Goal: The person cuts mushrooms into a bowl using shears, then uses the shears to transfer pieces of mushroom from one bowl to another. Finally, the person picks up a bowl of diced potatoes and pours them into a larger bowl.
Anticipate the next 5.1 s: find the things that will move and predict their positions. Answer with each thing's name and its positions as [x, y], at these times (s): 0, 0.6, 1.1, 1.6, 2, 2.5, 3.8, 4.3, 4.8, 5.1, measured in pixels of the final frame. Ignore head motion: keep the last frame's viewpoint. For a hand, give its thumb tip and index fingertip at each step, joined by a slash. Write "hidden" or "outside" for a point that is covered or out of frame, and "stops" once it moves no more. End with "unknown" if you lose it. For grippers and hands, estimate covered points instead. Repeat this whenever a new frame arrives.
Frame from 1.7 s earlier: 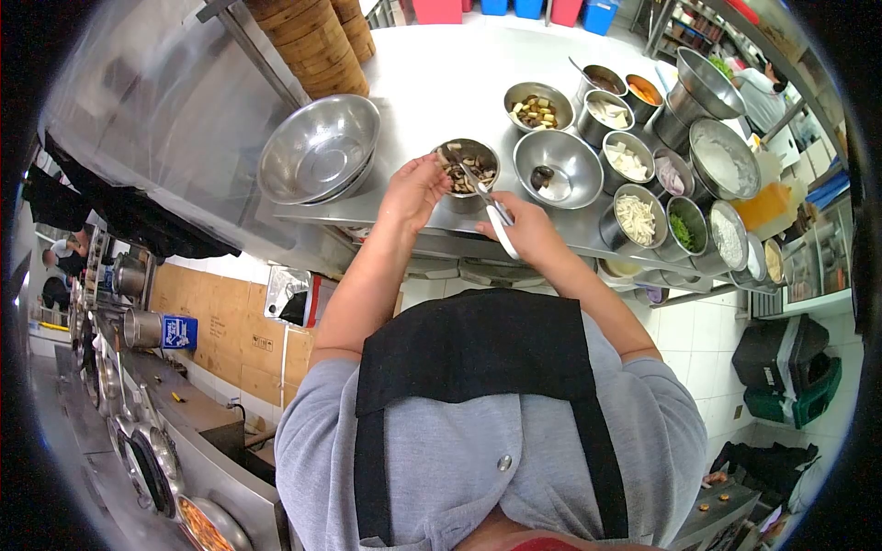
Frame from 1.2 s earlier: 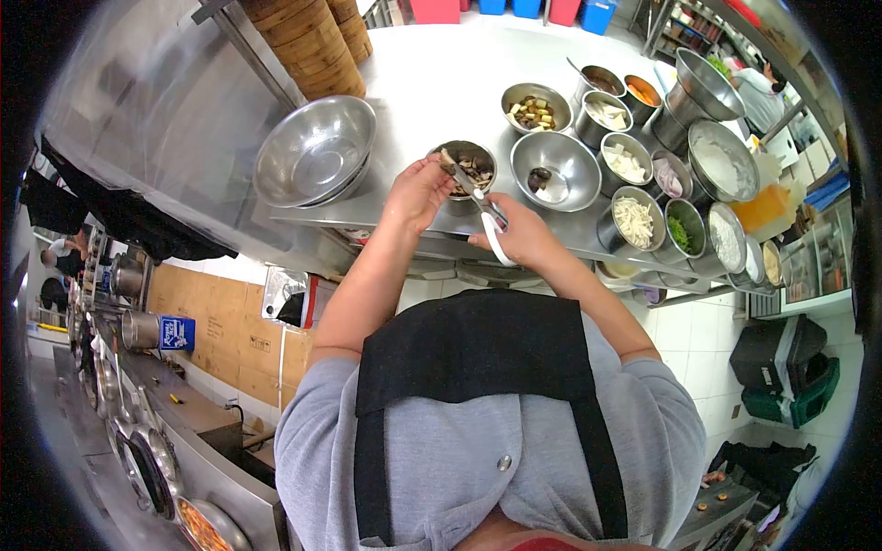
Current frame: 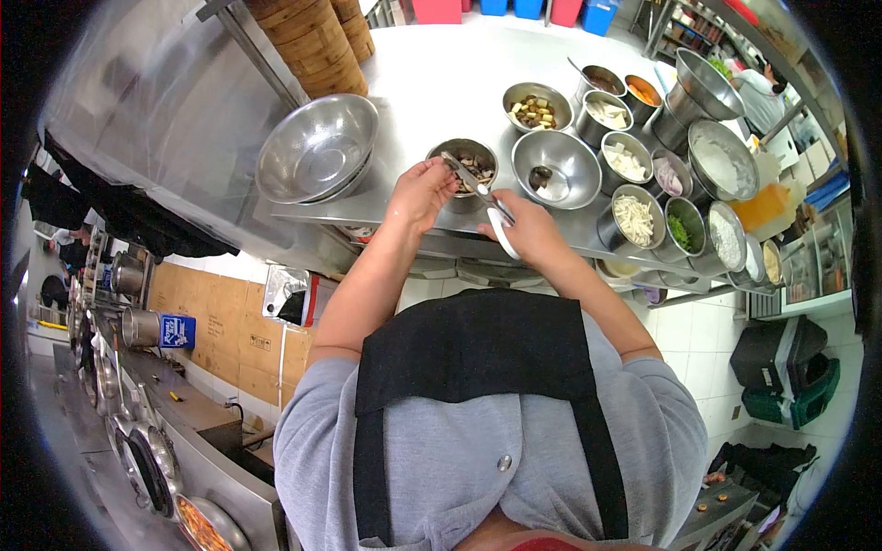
white-handled kitchen shears: [488, 200] [501, 194] [513, 211] [584, 214] [606, 219] [572, 211] [487, 211] [497, 203] stops
dark shiitake mushroom: [542, 174] [542, 174] [542, 174] [542, 174] [536, 164] [526, 148] [448, 173] [453, 162] [458, 158] [451, 153]
left hand: [443, 164]/[443, 162] [445, 157]/[452, 150] [465, 181]/[489, 167] [526, 166]/[531, 159] [551, 172]/[552, 166] [521, 146]/[526, 143] [442, 175]/[438, 168] [447, 162]/[443, 158] [453, 159]/[448, 154] [444, 154]/[444, 151]
right hand: [483, 231]/[497, 197] [492, 221]/[508, 193] [511, 237]/[527, 207] [568, 237]/[586, 211] [592, 248]/[607, 222] [559, 241]/[575, 207] [481, 240]/[490, 207] [490, 239]/[501, 203] [490, 232]/[501, 197] [491, 227]/[500, 198]

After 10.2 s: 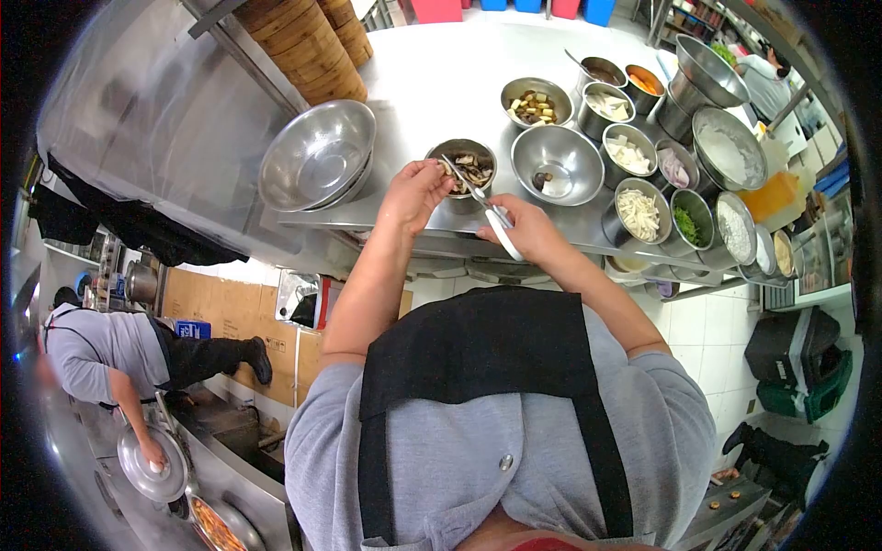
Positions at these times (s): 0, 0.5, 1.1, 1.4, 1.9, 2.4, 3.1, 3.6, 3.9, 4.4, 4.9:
white-handled kitchen shears: [487, 202] [483, 209] [486, 206] [482, 210] [481, 207] [493, 202] [586, 212] [605, 224] [569, 213] [502, 199] [488, 198]
dark shiitake mushroom: [539, 180] [539, 180] [539, 180] [539, 180] [539, 180] [539, 180] [526, 161] [514, 144] [507, 134] [467, 155] [448, 162]
left hand: [437, 165]/[437, 164] [436, 165]/[440, 165] [432, 164]/[431, 162] [428, 163]/[429, 164] [437, 166]/[436, 168] [443, 163]/[442, 156] [548, 179]/[544, 164] [559, 147]/[556, 134] [501, 134]/[500, 123] [457, 156]/[457, 145] [445, 163]/[450, 157]
right hand: [480, 236]/[492, 205] [477, 247]/[491, 208] [480, 240]/[494, 206] [478, 246]/[491, 210] [476, 241]/[488, 206] [487, 236]/[500, 207] [567, 230]/[585, 208] [585, 242]/[601, 222] [553, 236]/[568, 214] [492, 236]/[508, 197] [484, 225]/[497, 193]

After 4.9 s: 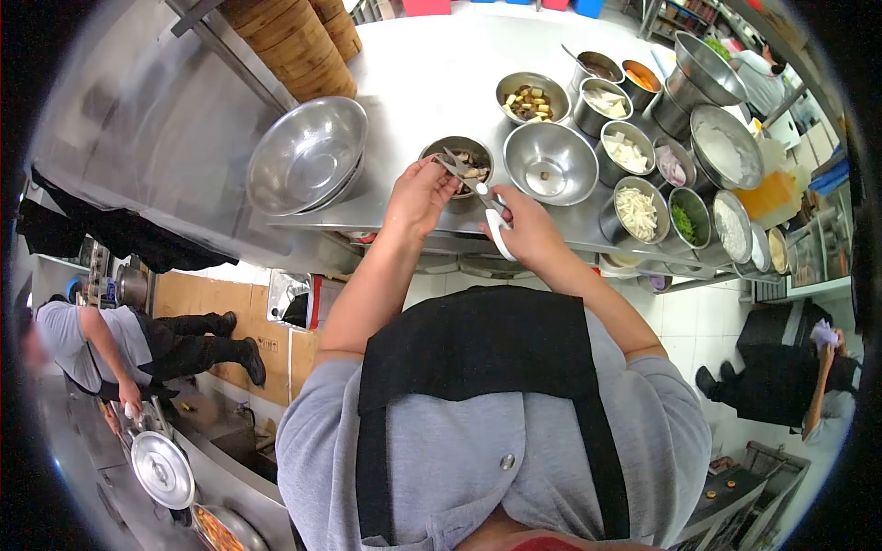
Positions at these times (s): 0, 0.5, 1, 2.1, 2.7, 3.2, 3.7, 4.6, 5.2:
right hand: [483, 227]/[495, 194] [485, 237]/[498, 199] [485, 237]/[497, 201] [483, 241]/[498, 202] [485, 237]/[499, 199] [482, 248]/[495, 206] [484, 240]/[497, 202] [484, 248]/[498, 207] [484, 237]/[498, 200]

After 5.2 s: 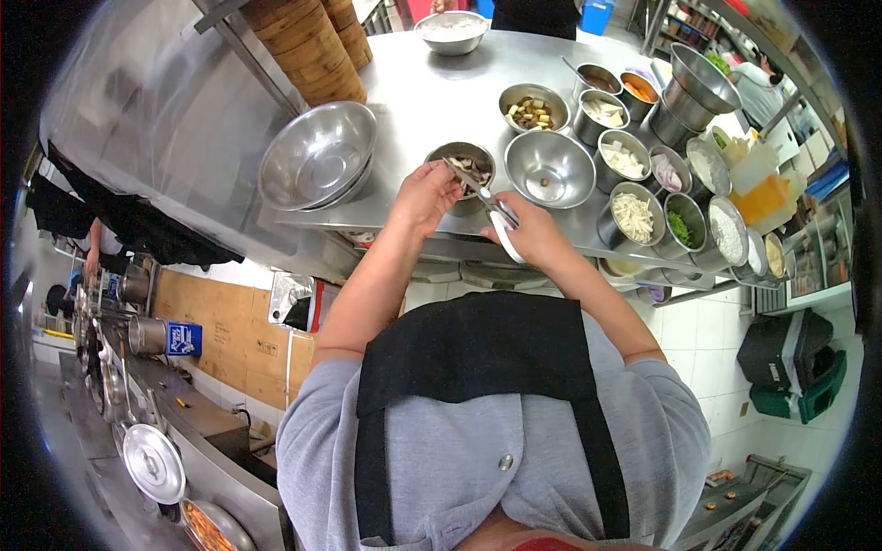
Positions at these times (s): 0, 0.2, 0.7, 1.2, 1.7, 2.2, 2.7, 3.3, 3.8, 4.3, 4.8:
white-handled kitchen shears: [489, 201] [489, 200] [487, 204] [484, 204] [488, 200] [489, 196] [489, 200] [484, 203] [500, 198] [524, 200] [545, 210]
left hand: [450, 166]/[452, 166] [450, 164]/[452, 164] [437, 158]/[439, 157] [438, 163]/[441, 161] [434, 156]/[438, 155] [445, 159]/[449, 161] [438, 166]/[439, 165] [438, 172]/[439, 171] [446, 164]/[448, 158] [449, 160]/[459, 152] [495, 220]/[501, 213]
right hand: [485, 234]/[499, 200] [485, 229]/[498, 202] [484, 241]/[496, 201] [481, 239]/[493, 202] [489, 228]/[500, 198] [485, 229]/[498, 197] [488, 229]/[499, 196] [482, 232]/[493, 200] [490, 228]/[507, 197] [511, 222]/[527, 194] [527, 233]/[543, 207]

